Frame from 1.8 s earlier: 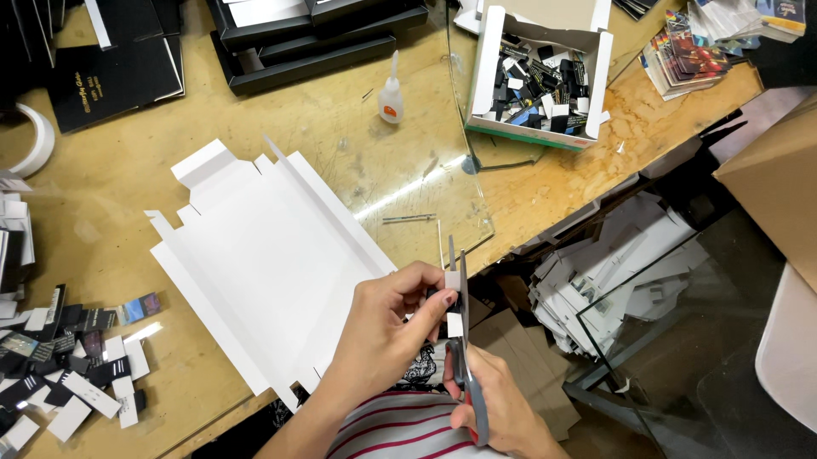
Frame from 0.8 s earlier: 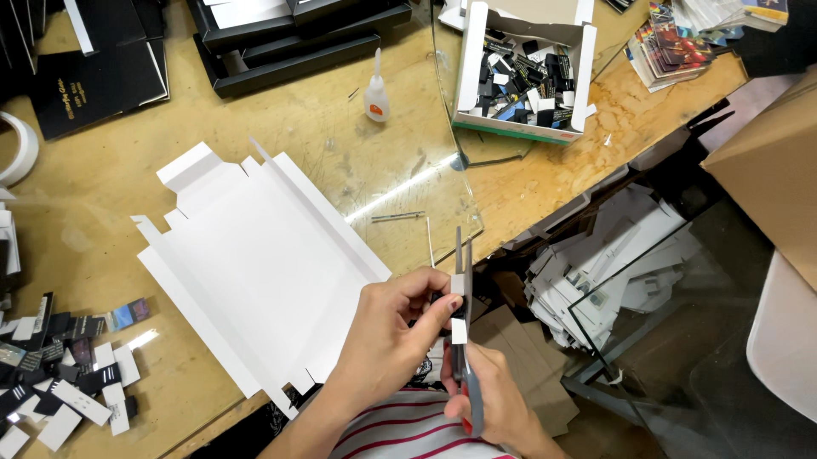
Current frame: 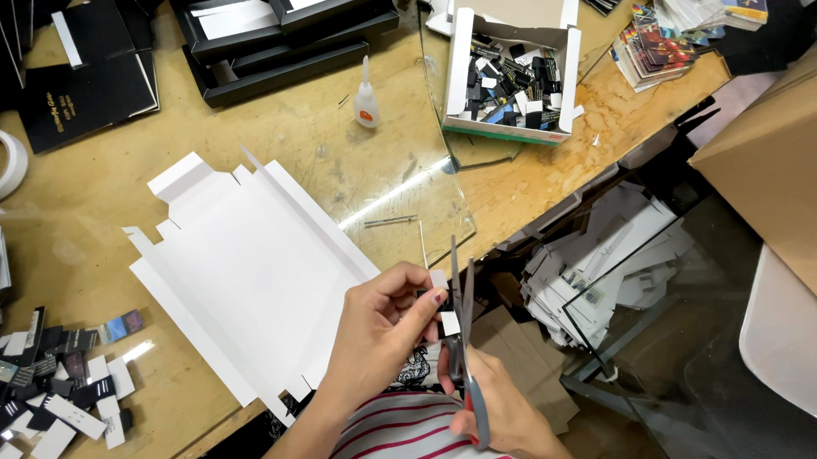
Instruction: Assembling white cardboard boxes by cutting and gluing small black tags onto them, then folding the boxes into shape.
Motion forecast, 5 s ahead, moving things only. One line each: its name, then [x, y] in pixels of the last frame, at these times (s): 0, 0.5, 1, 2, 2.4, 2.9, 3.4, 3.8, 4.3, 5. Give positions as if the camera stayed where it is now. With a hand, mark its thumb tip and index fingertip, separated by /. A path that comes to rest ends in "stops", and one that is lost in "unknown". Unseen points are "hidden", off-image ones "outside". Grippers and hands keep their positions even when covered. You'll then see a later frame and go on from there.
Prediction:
grey and red scissors: [463, 337] [458, 336] [456, 334] [452, 199] [447, 198] stops
flat white cardboard box blank: [253, 278] [253, 278] [253, 278] [253, 278] [253, 278] [253, 278] [253, 278] [254, 304] [244, 301] [271, 296]
small black and white tag: [444, 303] [436, 306] [438, 308] [341, 300] [325, 316] [311, 314] [213, 199] [186, 207] [194, 220] [201, 223]
left hand: [441, 293]/[437, 303] [442, 299]/[437, 308] [448, 302]/[441, 311] [341, 321]/[354, 277] [317, 302]/[341, 290] [302, 320]/[313, 339] [137, 187]/[107, 164] [183, 194]/[180, 187] [174, 191]/[175, 185] [209, 213]/[207, 195]
right hand: [459, 422]/[440, 381] [449, 422]/[443, 372] [445, 417]/[446, 380] [464, 240]/[493, 223] [357, 340]/[335, 310] [339, 295]/[328, 291] [233, 207]/[234, 200] [204, 210]/[206, 209] [218, 221]/[212, 219] [420, 195]/[435, 171]

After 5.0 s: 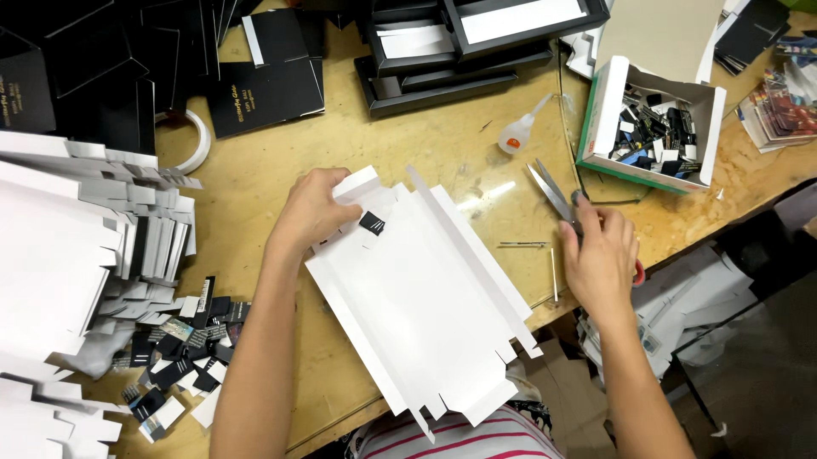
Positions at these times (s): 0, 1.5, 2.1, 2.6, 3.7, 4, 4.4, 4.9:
grey and red scissors: [577, 226] [418, 267] [417, 267] [416, 266] [420, 269] [416, 270] [423, 280] [561, 248]
flat white cardboard box blank: [419, 298] [417, 303] [415, 305] [416, 310] [417, 313] [418, 314] [414, 324] [426, 325]
left hand: [359, 212]/[356, 195] [361, 216]/[361, 194] [356, 210]/[361, 204] [360, 215]/[362, 202] [360, 219]/[362, 207] [350, 183]/[355, 197] [354, 206]/[353, 207] [356, 221]/[356, 218]
right hand: [565, 224]/[579, 203] [424, 278]/[414, 252] [419, 274]/[406, 250] [420, 275]/[406, 250] [423, 273]/[405, 250] [422, 277]/[403, 250] [424, 288]/[403, 259] [554, 243]/[558, 224]

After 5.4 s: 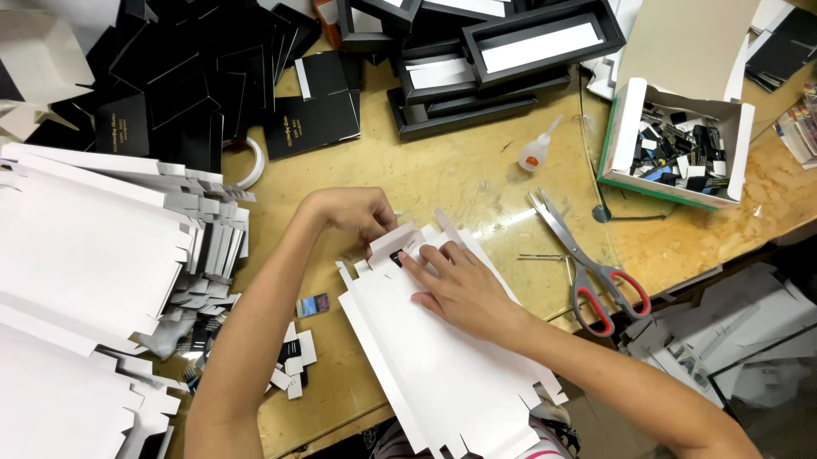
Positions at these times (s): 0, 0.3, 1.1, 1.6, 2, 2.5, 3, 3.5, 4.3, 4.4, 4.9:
small glue bottle: [535, 153] [535, 153] [535, 153] [535, 153] [535, 153] [535, 153] [535, 153] [535, 153] [514, 168] [490, 220] [457, 255]
left hand: [385, 245]/[393, 248] [396, 232]/[395, 238] [389, 243]/[395, 251] [379, 235]/[380, 246] [392, 244]/[389, 252] [375, 242]/[385, 243] [389, 258]/[393, 250] [389, 254]/[415, 228] [389, 255]/[410, 235] stops
right hand: [413, 294]/[406, 259] [411, 295]/[402, 260] [412, 294]/[401, 261] [414, 293]/[401, 254] [414, 295]/[404, 256] [417, 294]/[404, 256] [414, 293]/[405, 255] [468, 216]/[501, 169] [505, 175]/[522, 159] [484, 222]/[484, 212] [452, 254]/[454, 251]

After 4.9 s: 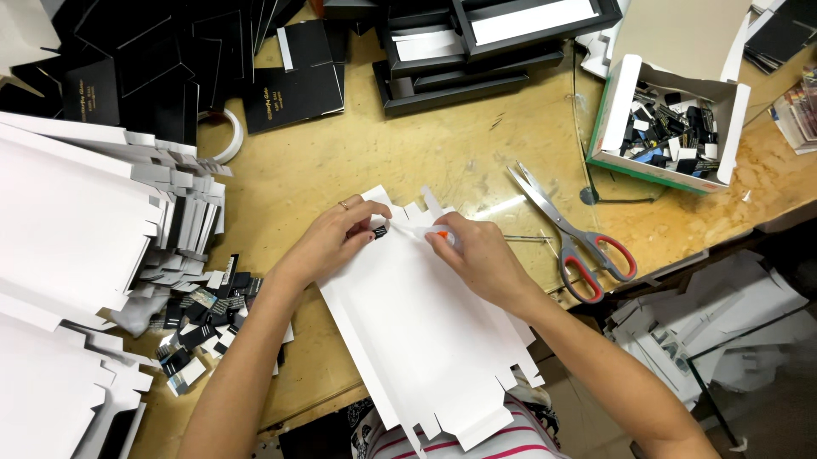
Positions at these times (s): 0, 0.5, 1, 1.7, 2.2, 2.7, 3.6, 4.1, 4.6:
small glue bottle: [439, 237] [459, 227] [487, 234] [488, 256] [477, 265] [430, 245] [422, 287] [400, 285] [399, 284]
flat white cardboard box blank: [426, 316] [424, 317] [430, 315] [426, 314] [435, 298] [439, 269] stops
small black and white tag: [379, 231] [377, 232] hidden hidden [356, 256] [343, 286] stops
left hand: [370, 235]/[389, 215] [370, 236]/[388, 213] [369, 240]/[377, 238] [370, 236]/[389, 225] [333, 279]/[341, 260] [350, 305]/[344, 279] [341, 294]/[338, 290] stops
right hand: [434, 236]/[437, 233] [452, 229]/[449, 223] [478, 229]/[472, 222] [495, 247]/[480, 240] [472, 253]/[459, 252] [421, 237]/[419, 244] [412, 284]/[407, 284] [390, 285]/[389, 280] [393, 284]/[390, 278]

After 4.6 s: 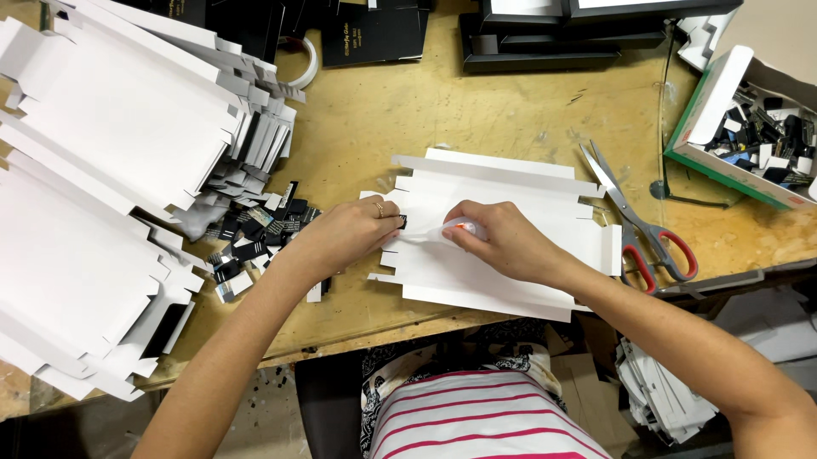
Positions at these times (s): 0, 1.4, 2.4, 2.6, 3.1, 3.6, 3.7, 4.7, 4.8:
small glue bottle: [460, 231] [538, 111] stops
flat white cardboard box blank: [490, 235] [484, 235] [484, 235] [488, 257] [83, 266] outside outside [36, 288] [20, 299]
small black and white tag: [401, 222] [393, 218] [394, 225] [392, 236] outside outside outside outside outside
left hand: [397, 232]/[395, 231] [420, 296]/[417, 273] [412, 326]/[397, 305] [439, 352]/[429, 328] [72, 364]/outside [53, 158]/[29, 184] [13, 164]/outside [2, 250]/outside [10, 183]/[37, 220]
right hand: [453, 230]/[448, 226] [392, 232]/[410, 219] [464, 194]/[478, 138] [489, 195]/[498, 182] [480, 229]/[456, 170] [591, 234]/[581, 191] [601, 248]/[587, 205] [592, 262]/[574, 226] [591, 271]/[573, 236]

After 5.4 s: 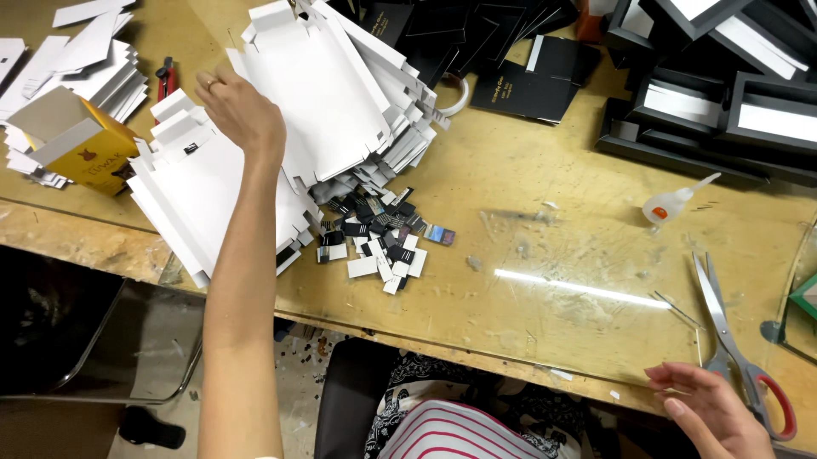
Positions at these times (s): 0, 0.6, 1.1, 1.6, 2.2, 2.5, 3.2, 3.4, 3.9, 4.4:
grey and red scissors: [725, 337] [725, 337] [725, 337] [725, 337] [725, 337] [725, 337] [729, 363] [748, 391] outside outside
flat white cardboard box blank: [313, 92] [295, 99] [295, 106] [488, 249] [567, 316] stops
small black and blue tag: hidden hidden hidden hidden hidden [376, 226] [433, 302] [457, 329] outside outside
left hand: [244, 107]/[231, 80] [228, 91]/[223, 100] [228, 101]/[219, 69] [365, 210]/[350, 187] [365, 285]/[387, 259] [371, 231]/[377, 225] [412, 301]/[433, 293] [438, 344]/[454, 317] [599, 458]/[600, 458] outside
right hand: [671, 403]/[663, 370] [669, 401]/[662, 371] [662, 405]/[656, 371] [712, 397]/[664, 277] [738, 361]/[758, 326] [759, 394]/[785, 378] [716, 398]/[766, 393] [730, 423]/[754, 422] outside outside

